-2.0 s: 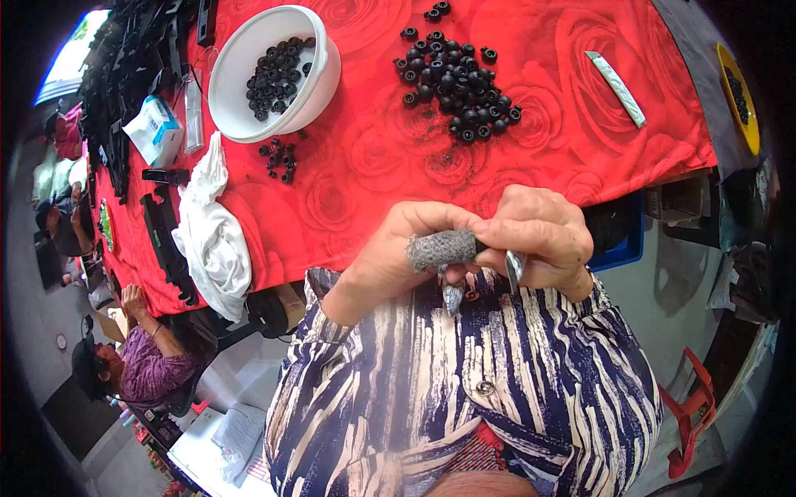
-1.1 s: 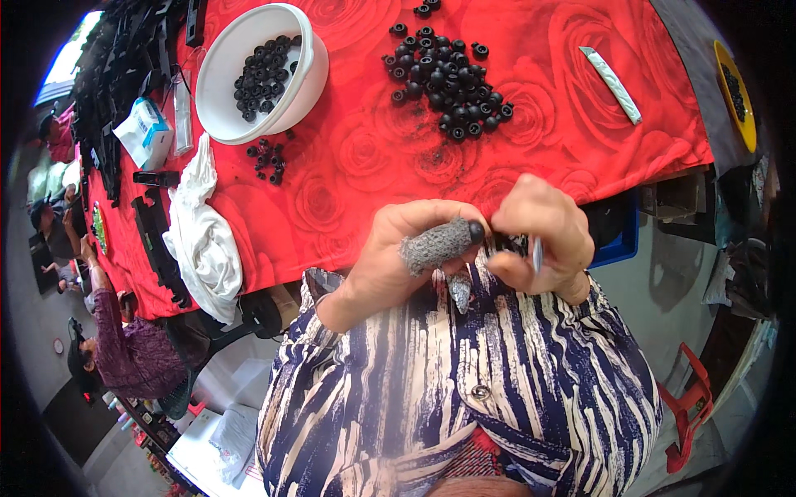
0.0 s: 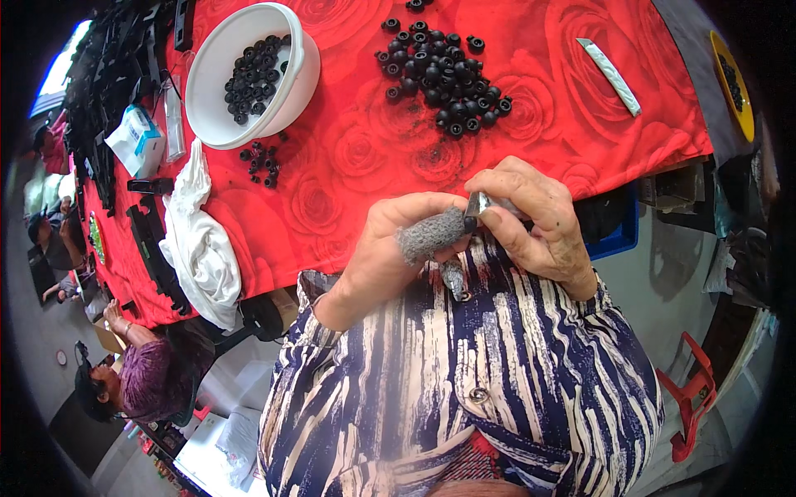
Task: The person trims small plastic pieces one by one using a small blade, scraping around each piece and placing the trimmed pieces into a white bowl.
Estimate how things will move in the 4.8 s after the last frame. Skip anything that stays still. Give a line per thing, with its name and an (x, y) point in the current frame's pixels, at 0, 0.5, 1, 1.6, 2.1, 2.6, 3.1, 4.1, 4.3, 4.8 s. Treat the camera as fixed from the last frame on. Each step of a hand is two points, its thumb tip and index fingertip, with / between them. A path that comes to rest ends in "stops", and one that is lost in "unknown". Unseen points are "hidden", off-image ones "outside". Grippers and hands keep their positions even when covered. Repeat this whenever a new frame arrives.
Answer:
small blade with white wrapped handle: (480, 204) (478, 207) (523, 180) (556, 140) (486, 185) (488, 213) (504, 154) (517, 170) (506, 192) (490, 250)
small round black plastic piece: (470, 222) (469, 224) (453, 202) (435, 157) (444, 175) (443, 177) hidden hidden hidden hidden
small round black plastic piece: hidden hidden hidden hidden hidden hidden hidden (428, 162) (449, 171) (456, 235)
left hand: (447, 224)/(469, 207) (446, 224)/(471, 209) (432, 193)/(459, 201) (416, 155)/(437, 153) (421, 169)/(443, 164) (430, 176)/(449, 170) (223, 112)/(207, 92) (392, 152)/(417, 144) (418, 160)/(442, 157) (440, 224)/(452, 213)
right hand: (485, 212)/(477, 190) (483, 217)/(473, 190) (510, 200)/(508, 160) (501, 139)/(511, 124) (460, 182)/(458, 156) (454, 192)/(457, 169) (486, 144)/(489, 132) (485, 158)/(487, 137) (463, 185)/(471, 154) (455, 251)/(452, 218)

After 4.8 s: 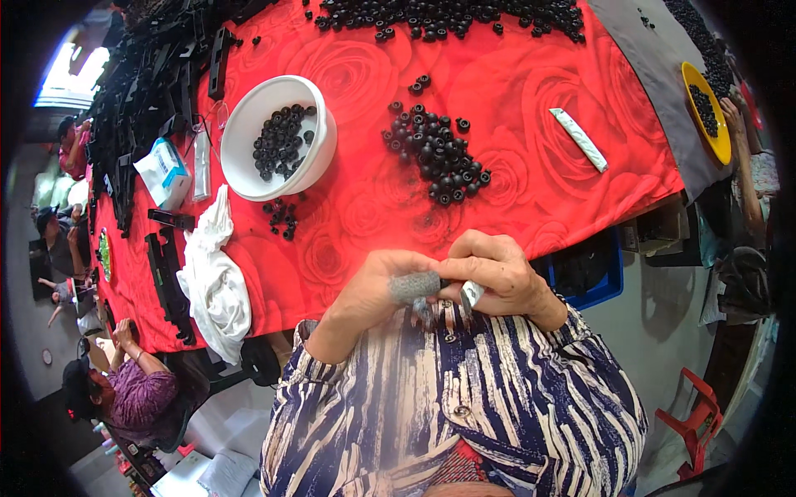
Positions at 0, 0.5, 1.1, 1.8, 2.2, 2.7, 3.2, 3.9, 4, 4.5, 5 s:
small blade with white wrapped handle: (471, 294) (494, 302) (494, 300) (464, 255) (464, 257) (456, 270) (459, 251) (460, 266) (462, 263) (467, 252) (469, 281)
small round black plastic piece: (444, 283) (453, 276) (451, 266) (454, 270) (456, 270) (444, 260) (448, 262) (451, 278) (450, 275) (445, 263) (439, 249)
left hand: (430, 274)/(442, 266) (432, 276)/(456, 268) (438, 269)/(453, 256) (443, 277)/(454, 259) (441, 275)/(455, 257) (432, 260)/(445, 253) (435, 263)/(446, 254) (437, 273)/(451, 270) (426, 257)/(442, 256) (420, 247)/(440, 249) (426, 249)/(442, 249)
right hand: (443, 296)/(439, 268) (452, 291)/(452, 262) (456, 297)/(459, 272) (466, 265)/(460, 239) (467, 268)/(461, 242) (464, 272)/(452, 244) (465, 261)/(456, 237) (464, 275)/(454, 245) (465, 279)/(452, 248) (441, 263)/(441, 230) (439, 262)/(441, 243)

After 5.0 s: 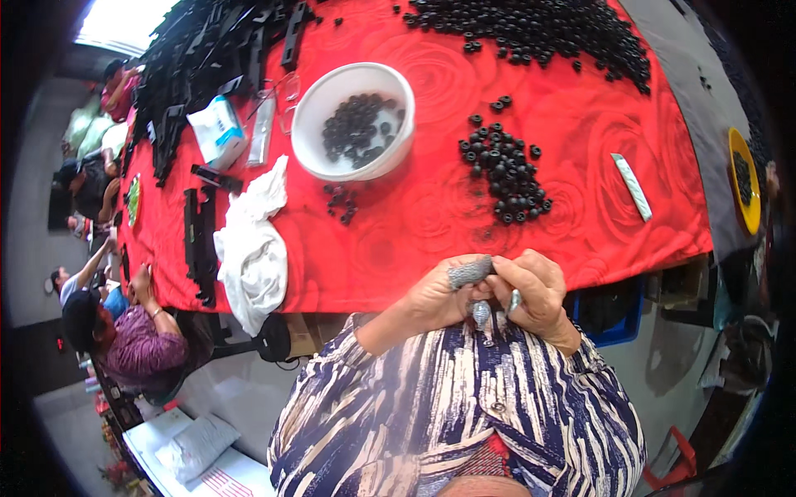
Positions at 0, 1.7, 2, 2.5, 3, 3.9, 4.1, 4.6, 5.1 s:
small blade with white wrapped handle: (514, 301) (580, 239) (535, 257) (533, 277) (579, 239) (529, 304) (531, 316) (543, 240) (515, 262)
small round black plastic piece: hidden (497, 218) (499, 245) (498, 270) (490, 258) (502, 274) (504, 279) (497, 258) (497, 274)
left hand: (479, 263)/(493, 266) (481, 220)/(493, 213) (478, 237)/(495, 236) (484, 263)/(499, 261) (481, 260)/(491, 247) (488, 270)/(504, 271) (494, 274)/(512, 275) (483, 260)/(495, 250) (483, 273)/(496, 258)
right hand: (489, 278)/(497, 261) (550, 228)/(554, 197) (498, 262)/(501, 234) (497, 279)/(497, 258) (604, 211)/(562, 193) (505, 284)/(508, 262) (508, 294)/(512, 269) (539, 251)/(538, 221) (518, 272)/(516, 248)

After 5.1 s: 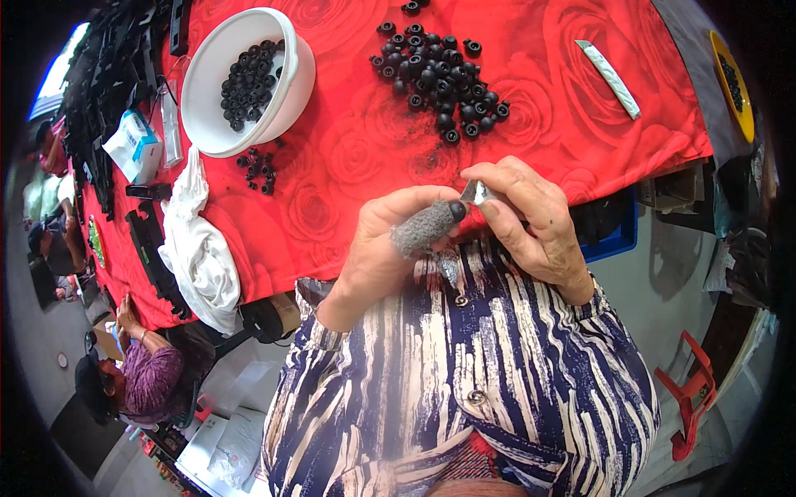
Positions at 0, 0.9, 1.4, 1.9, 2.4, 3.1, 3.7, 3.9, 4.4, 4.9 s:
small blade with white wrapped handle: (476, 193) (471, 199) (472, 198) (471, 189) (467, 193) (466, 193) (469, 183) (461, 188) stops
left hand: (437, 215)/(451, 190) (436, 208)/(461, 199) (439, 208)/(466, 204) (434, 201)/(461, 191) (428, 206)/(453, 190) (436, 202)/(456, 187) (433, 194)/(452, 181) (433, 199)/(450, 184) stops
right hand: (484, 204)/(474, 174) (479, 210)/(467, 186) (479, 210)/(466, 181) (477, 200)/(465, 175) (474, 203)/(463, 180) (472, 201)/(463, 177) (476, 195)/(465, 165) (470, 201)/(461, 173) stops

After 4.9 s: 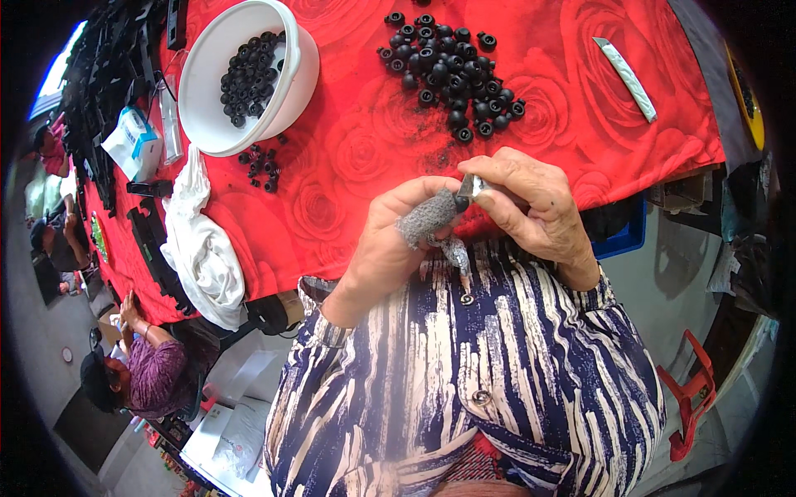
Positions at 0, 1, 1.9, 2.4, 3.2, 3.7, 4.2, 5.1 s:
small blade with white wrapped handle: (473, 186) (502, 202) (504, 203) (504, 237) (518, 286) (492, 203) (479, 206) (477, 222)
small round black plastic piece: (460, 203) (439, 187) (451, 195) (461, 222) (471, 230) (463, 216) (463, 216) (453, 202)
left hand: (441, 201)/(458, 186) (426, 189)/(449, 192) (448, 217)/(440, 185) (442, 223)/(449, 203) (447, 236)/(469, 212) (450, 225)/(467, 206) (449, 226)/(460, 201) (437, 210)/(459, 203)
right hand: (478, 198)/(471, 171) (496, 219)/(481, 177) (465, 212)/(466, 183) (459, 235)/(458, 206) (472, 256)/(476, 233) (494, 216)/(485, 180) (485, 215)/(477, 186) (467, 221)/(462, 195)

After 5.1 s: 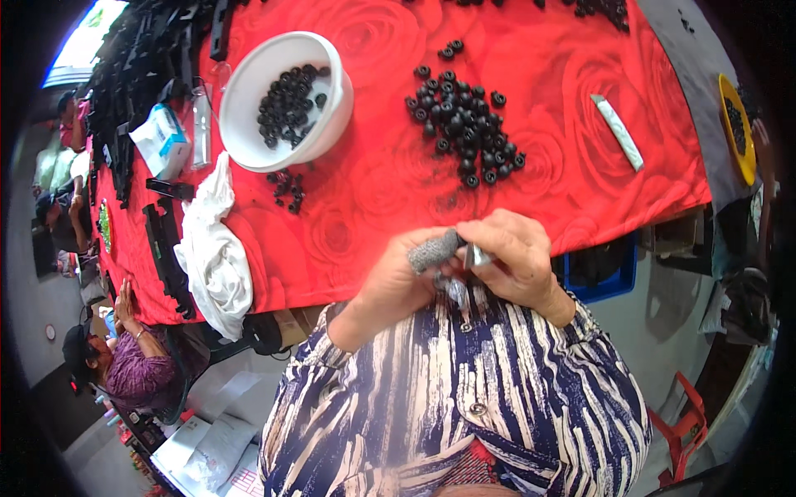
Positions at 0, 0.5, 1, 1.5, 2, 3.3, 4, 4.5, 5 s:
small blade with white wrapped handle: (478, 256) (551, 194) (544, 191) (551, 189) (537, 197) (504, 225) (512, 226) (523, 236) (504, 253)
small round black plastic piece: (458, 237) (358, 196) hidden hidden hidden hidden hidden hidden hidden
small round black plastic piece: hidden hidden hidden hidden hidden (470, 217) (472, 234) (476, 239) (470, 223)
left hand: (444, 243)/(463, 239) (354, 209)/(351, 185) (232, 109)/(224, 76) (439, 182)/(453, 167) (430, 154)/(422, 139) (439, 209)/(455, 202) (448, 220)/(464, 216) (445, 220)/(468, 228) (468, 238)/(463, 215)
right hand: (469, 255)/(466, 231) (574, 169)/(535, 161) (567, 159)/(537, 155) (575, 158)/(544, 151) (558, 167)/(523, 162) (464, 233)/(473, 208) (470, 258)/(468, 221) (469, 262)/(473, 224) (466, 239)/(475, 214)

